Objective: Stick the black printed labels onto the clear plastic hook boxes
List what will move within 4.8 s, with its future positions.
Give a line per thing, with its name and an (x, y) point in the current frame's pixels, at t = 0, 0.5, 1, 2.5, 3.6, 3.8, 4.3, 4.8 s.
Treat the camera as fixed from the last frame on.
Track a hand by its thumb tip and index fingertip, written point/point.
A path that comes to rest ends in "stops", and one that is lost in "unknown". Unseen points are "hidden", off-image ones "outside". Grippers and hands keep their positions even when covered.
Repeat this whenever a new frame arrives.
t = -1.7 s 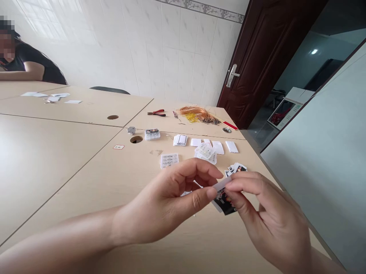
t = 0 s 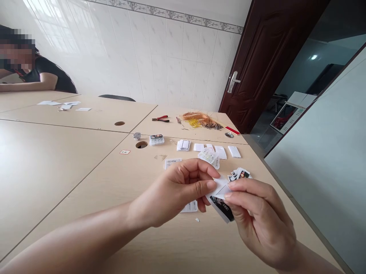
black printed label: (222, 207) (229, 203) (230, 199) (282, 210) (274, 243) (269, 230) (250, 217) (250, 218)
white label backing paper: (220, 189) (221, 186) (226, 190) (270, 215) (268, 258) (263, 248) (247, 236) (245, 238)
clear plastic hook box: (188, 205) (188, 205) (188, 205) (207, 187) (233, 185) (226, 185) (230, 186) (226, 189)
left hand: (223, 181)/(216, 180) (221, 175)/(218, 182) (235, 205)/(231, 192) (196, 203)/(207, 170) (225, 182)/(234, 157) (228, 182)/(238, 163) (229, 188)/(247, 165) (233, 194)/(243, 168)
right hand: (234, 197)/(225, 201) (233, 192)/(230, 188) (232, 190)/(231, 182) (272, 182)/(269, 179) (264, 227)/(271, 234) (264, 211)/(262, 202) (250, 205)/(245, 195) (250, 203)/(246, 196)

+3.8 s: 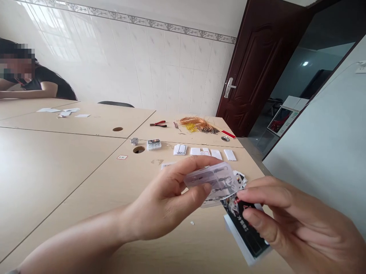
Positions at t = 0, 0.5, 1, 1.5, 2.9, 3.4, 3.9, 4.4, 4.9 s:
black printed label: (245, 222) (231, 213) (231, 214) (231, 213) (229, 213) (228, 212) (227, 210) (221, 198) (216, 195)
white label backing paper: (239, 238) (227, 229) (225, 231) (225, 231) (222, 228) (221, 226) (219, 226) (226, 224) (217, 223)
clear plastic hook box: (212, 184) (215, 186) (211, 188) (212, 189) (211, 190) (210, 190) (210, 189) (205, 188) (205, 186)
left hand: (213, 182)/(222, 164) (214, 188)/(230, 166) (217, 192)/(227, 169) (218, 197)/(230, 172) (220, 198)/(232, 173) (221, 196)/(231, 172) (220, 189)/(226, 173) (218, 177)/(226, 173) (221, 179)/(226, 169)
right hand: (243, 206)/(240, 198) (232, 202)/(227, 193) (233, 200)/(228, 194) (231, 200)/(225, 192) (232, 201)/(224, 192) (230, 202)/(223, 194) (228, 198)/(224, 190) (231, 201)/(225, 181) (235, 201)/(227, 184)

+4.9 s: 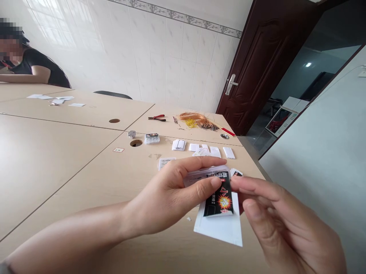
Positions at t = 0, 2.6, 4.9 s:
black printed label: (219, 195) (235, 212) (236, 217)
white label backing paper: (220, 225) (243, 242) (235, 247)
clear plastic hook box: (207, 184) (209, 196) (210, 200)
left hand: (225, 178)/(229, 167) (211, 177)/(234, 174) (210, 180)/(236, 177)
right hand: (240, 202)/(232, 184) (231, 193)/(227, 202) (234, 211)/(219, 205)

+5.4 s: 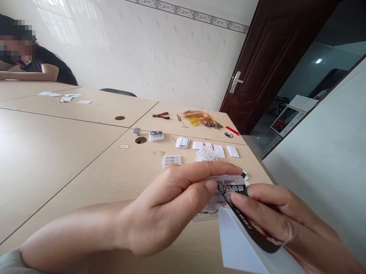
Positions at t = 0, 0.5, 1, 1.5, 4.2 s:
black printed label: (246, 217) (245, 215) (244, 213) (239, 207) (222, 207)
white label backing paper: (243, 248) (241, 244) (238, 239) (238, 236) (232, 236)
clear plastic hook box: (217, 196) (217, 196) (219, 195) (219, 192) (209, 206)
left hand: (218, 178)/(244, 175) (218, 176)/(243, 175) (223, 177)/(243, 176) (223, 179)/(245, 178) (226, 178)/(239, 190)

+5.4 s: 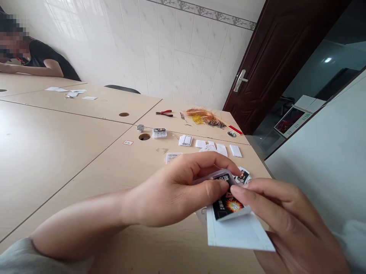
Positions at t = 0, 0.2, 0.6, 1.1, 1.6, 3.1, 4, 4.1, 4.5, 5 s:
black printed label: (228, 199) (228, 198) (225, 195) (225, 190) (222, 178) (223, 184) (221, 187) (220, 187) (216, 185) (216, 186)
white label backing paper: (236, 229) (237, 228) (232, 221) (234, 214) (228, 201) (239, 206) (244, 206) (243, 206) (238, 204) (237, 202)
clear plastic hook box: (213, 196) (213, 195) (212, 192) (214, 180) (213, 175) (219, 190) (218, 194) (217, 194) (215, 193) (215, 191)
left hand: (231, 184)/(244, 180) (230, 181)/(241, 176) (229, 180)/(239, 177) (228, 175)/(232, 164) (232, 174)/(234, 163) (239, 186)/(252, 171) (240, 188)/(251, 179) (240, 187)/(249, 177) (236, 188)/(244, 178) (236, 193)/(245, 178)
right hand: (248, 210)/(228, 193) (249, 206)/(228, 197) (244, 209)/(232, 195) (244, 198)/(242, 174) (243, 188)/(241, 185) (246, 192)/(247, 180) (252, 194)/(244, 199) (255, 195)/(246, 200) (255, 199)/(244, 198) (254, 188)/(243, 188)

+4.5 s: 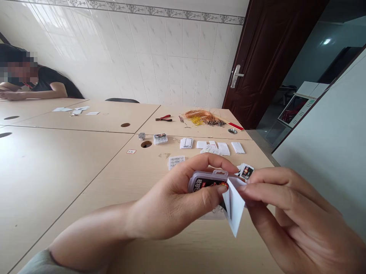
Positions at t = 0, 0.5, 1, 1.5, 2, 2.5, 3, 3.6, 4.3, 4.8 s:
black printed label: (210, 186) (210, 188) (214, 188) (210, 185) (209, 186) (206, 188) (208, 170) (210, 180) stops
white label backing paper: (235, 203) (232, 201) (240, 198) (236, 187) (239, 185) (251, 178) (292, 226) (268, 229) (282, 229) (280, 229)
clear plastic hook box: (209, 194) (209, 192) (211, 192) (208, 190) (207, 191) (203, 194) (206, 187) (207, 195) (206, 197) (205, 198)
left hand: (229, 187)/(236, 176) (230, 193)/(238, 176) (235, 191)/(236, 177) (233, 186)/(231, 177) (235, 189)/(232, 179) (228, 187)/(231, 176) (206, 139)/(223, 148) (200, 144)/(232, 156) (199, 140)/(232, 156) (199, 139)/(231, 157)
right hand: (252, 196)/(239, 197) (250, 185)/(236, 187) (253, 186)/(239, 188) (258, 185)/(243, 188) (257, 182)/(245, 182) (260, 179)/(253, 178) (257, 207)/(244, 188) (230, 211)/(225, 180) (244, 212)/(237, 186) (243, 209)/(236, 183)

